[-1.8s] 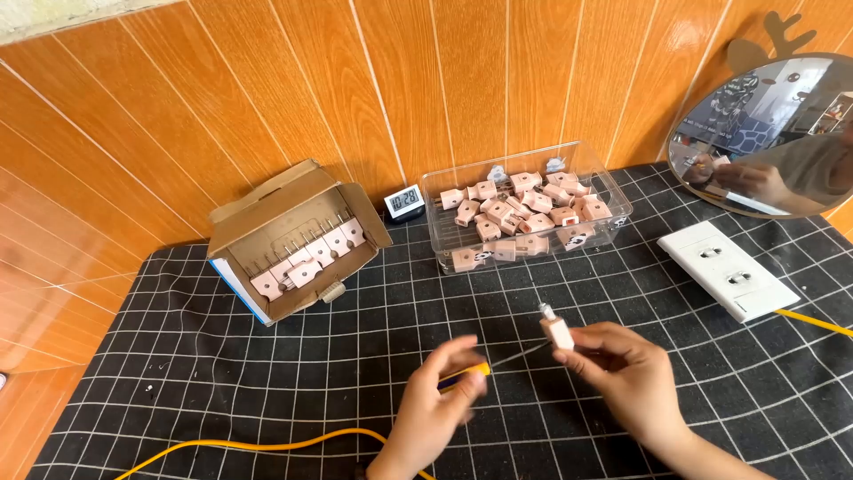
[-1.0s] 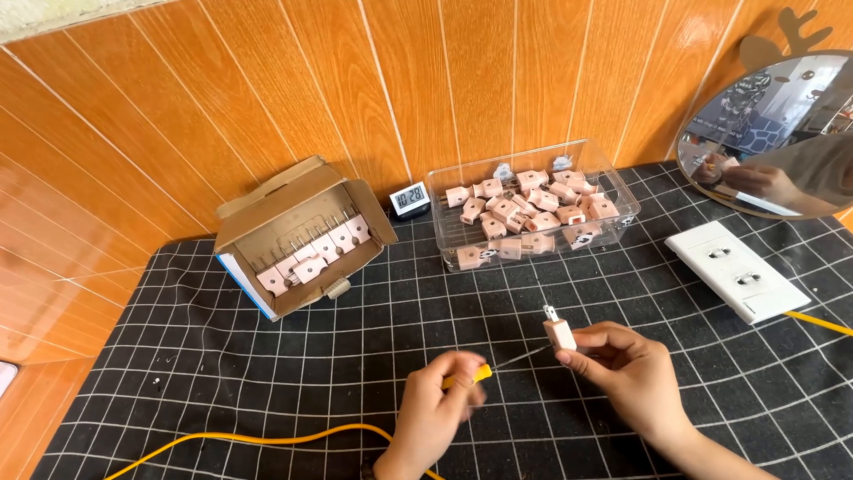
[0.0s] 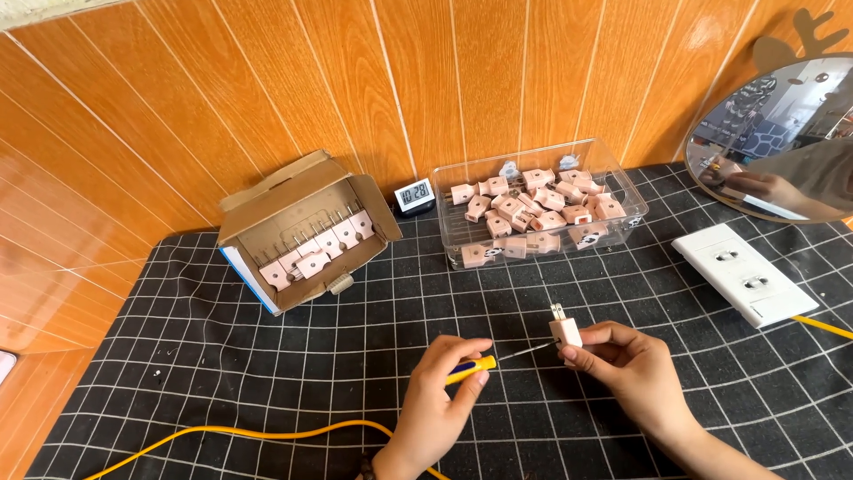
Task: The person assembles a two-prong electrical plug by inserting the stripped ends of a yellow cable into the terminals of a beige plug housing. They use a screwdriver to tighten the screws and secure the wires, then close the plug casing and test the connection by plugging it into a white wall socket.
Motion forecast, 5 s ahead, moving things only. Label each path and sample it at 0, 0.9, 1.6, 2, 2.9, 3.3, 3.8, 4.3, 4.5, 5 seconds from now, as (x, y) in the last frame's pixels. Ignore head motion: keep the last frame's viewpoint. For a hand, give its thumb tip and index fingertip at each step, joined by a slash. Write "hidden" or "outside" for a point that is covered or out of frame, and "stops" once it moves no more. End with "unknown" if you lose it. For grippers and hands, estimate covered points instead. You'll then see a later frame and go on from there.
left hand: (483, 370)/(491, 346) (482, 368)/(487, 347) (487, 372)/(486, 344) (484, 368)/(486, 349) (473, 361)/(488, 378) (481, 367)/(487, 376) (485, 376)/(486, 356) stops
right hand: (567, 355)/(569, 343) (570, 354)/(568, 344) (569, 355)/(568, 343) (566, 355)/(572, 347) (574, 345)/(573, 322) (578, 337)/(554, 318) (586, 330)/(565, 321) (586, 329)/(565, 329) (588, 325)/(568, 322) (592, 325)/(577, 325)

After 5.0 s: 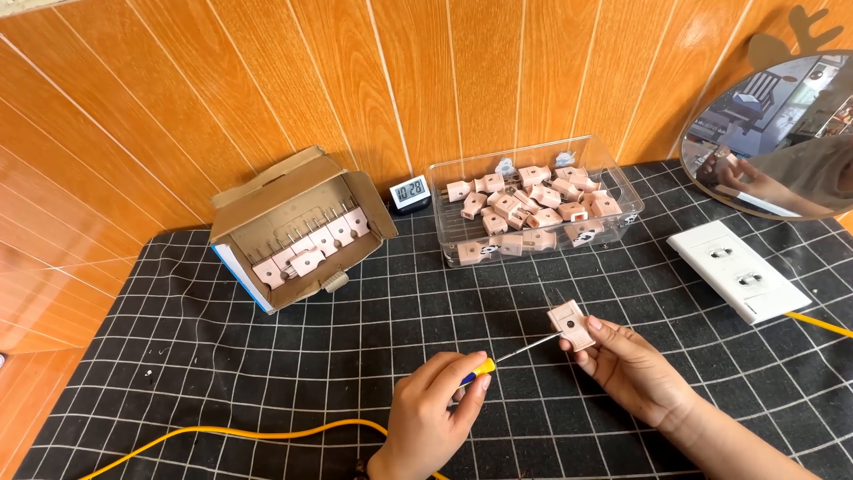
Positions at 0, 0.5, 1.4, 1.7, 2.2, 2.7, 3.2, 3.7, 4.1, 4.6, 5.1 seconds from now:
pinkish-beige plug housing: (570, 325) (571, 328) (562, 340) (563, 339) (561, 339) (564, 338) (577, 331) (574, 333) (580, 341) (577, 343) (581, 350)
left hand: (485, 377)/(484, 359) (483, 377)/(486, 361) (461, 357)/(479, 365) (462, 356)/(485, 360) (463, 355)/(484, 365) (489, 375)/(492, 348) (467, 357)/(483, 362) stops
right hand: (590, 323)/(575, 323) (592, 325)/(574, 324) (566, 361)/(567, 350) (567, 352)/(570, 347) (565, 357)/(573, 347) (567, 352)/(578, 343) (576, 345)/(571, 304) (578, 337)/(561, 318) (573, 340)/(570, 323) (586, 346)/(561, 321) (573, 338)/(563, 328)

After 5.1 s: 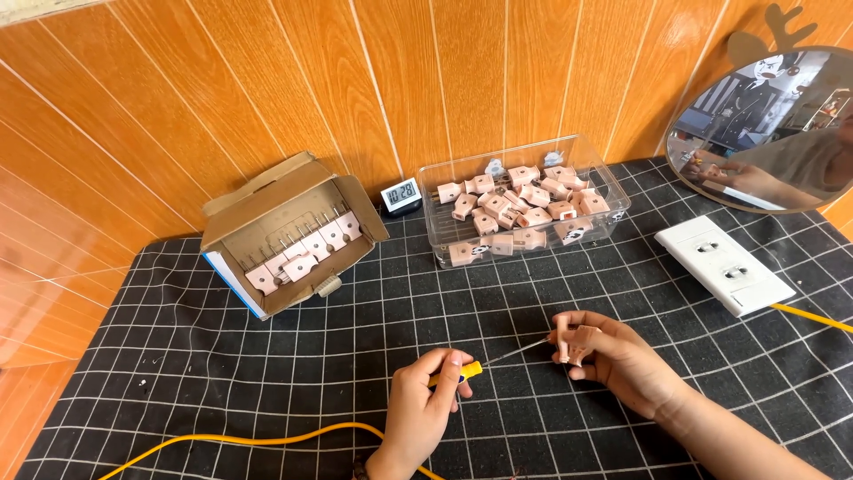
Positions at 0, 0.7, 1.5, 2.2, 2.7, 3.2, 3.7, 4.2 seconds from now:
pinkish-beige plug housing: (570, 345) (566, 335) (564, 336) (565, 342) (564, 348) (572, 340) (581, 332) (641, 286)
right hand: (562, 333)/(553, 324) (577, 328)/(550, 310) (562, 334)/(549, 318) (562, 336)/(546, 323) (556, 355)/(540, 318) (555, 344)/(564, 343) (563, 338)/(566, 335) (627, 279)/(628, 285)

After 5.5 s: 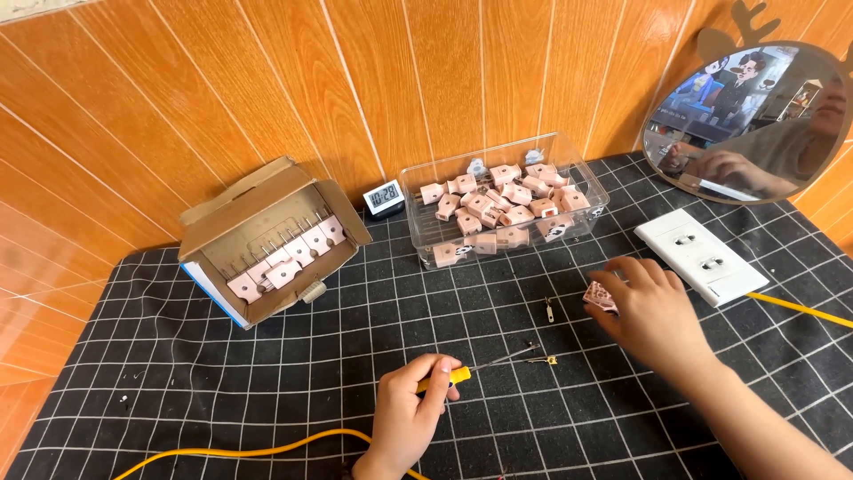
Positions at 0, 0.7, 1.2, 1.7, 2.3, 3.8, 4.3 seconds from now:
metal plug prong: (549, 311) (556, 330) (556, 319) (551, 331) (549, 342) stops
left hand: (446, 365)/(461, 372) (448, 365)/(462, 369) (458, 370)/(460, 351) (461, 373)/(467, 358) (462, 375)/(471, 374) (464, 376)/(470, 348) (456, 364)/(470, 359)
right hand: (588, 307)/(595, 275) (573, 333)/(547, 314) (565, 325)/(554, 319) (559, 331)/(549, 330) (555, 344)/(548, 344) stops

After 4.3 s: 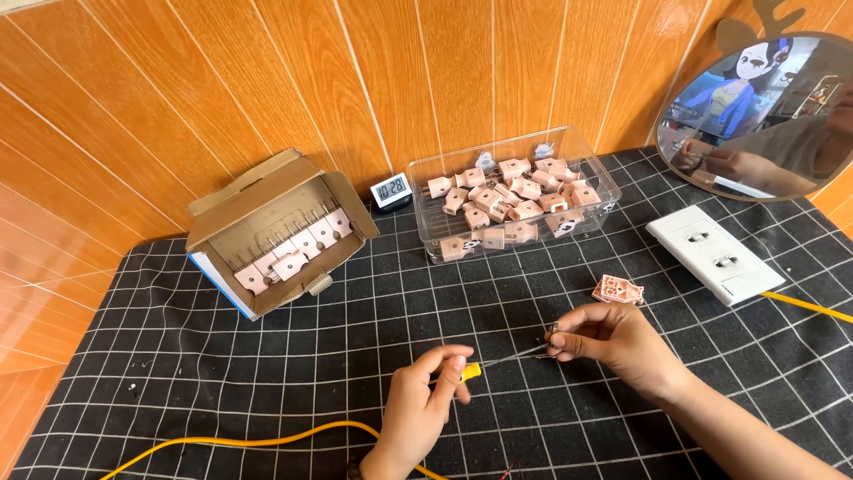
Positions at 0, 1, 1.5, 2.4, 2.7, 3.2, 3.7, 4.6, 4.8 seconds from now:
yellow and blue screwdriver: (472, 369) (465, 358) (468, 360) (472, 369) (471, 373) (472, 367) (472, 364) (471, 364) (454, 350)
metal plug prong: (544, 357) (544, 357) (542, 359) (552, 337) stops
left hand: (460, 360)/(474, 355) (463, 362)/(464, 340) (465, 364)/(466, 346) (474, 376)/(483, 366) (457, 365)/(476, 361) (476, 375)/(476, 346) (468, 374)/(472, 337) (465, 362)/(472, 351) (449, 352)/(451, 338)
right hand: (557, 344)/(554, 334) (570, 333)/(564, 322) (548, 367)/(545, 357) (558, 341)/(551, 340) (554, 342)/(552, 337) (555, 338)/(553, 334) stops

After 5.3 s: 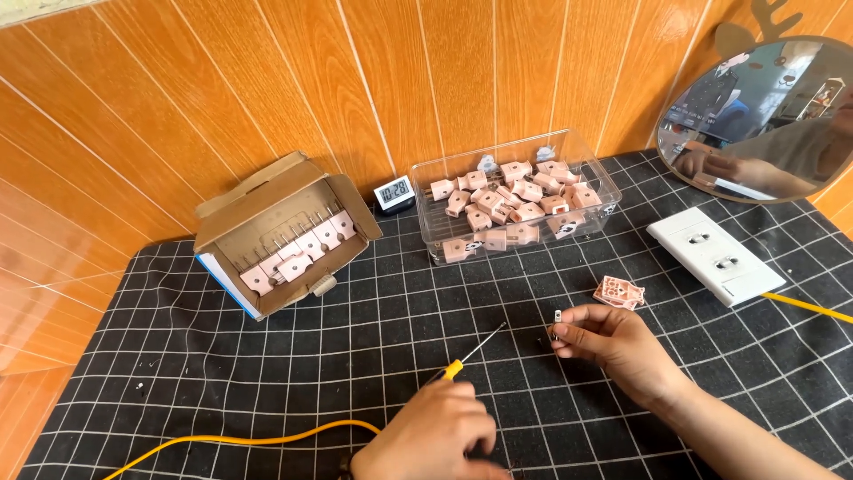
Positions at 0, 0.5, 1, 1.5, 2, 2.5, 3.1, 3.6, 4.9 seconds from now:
metal plug prong: (557, 327) (554, 330) (541, 353) (539, 372) (544, 371) (544, 368) (539, 363) (547, 346) (546, 347)
yellow cable: (269, 441) (293, 441) (301, 425) (303, 417) (311, 424) (327, 438) (324, 439) (319, 430) (319, 429)
left hand: outside/(482, 453) (514, 420)/(497, 409) (492, 390)/(512, 374) (489, 395)/(512, 382) (505, 402)/(523, 392) (514, 421)/(533, 398) (439, 371)/(448, 336) (453, 364)/(459, 350) (453, 371)/(461, 355)
right hand: (560, 333)/(556, 325) (559, 335)/(555, 326) (549, 355)/(540, 353) (544, 372)/(537, 372) (545, 375)/(538, 368) (545, 374)/(540, 368) (540, 370)/(534, 366) (551, 350)/(544, 341) (549, 351)/(547, 343)

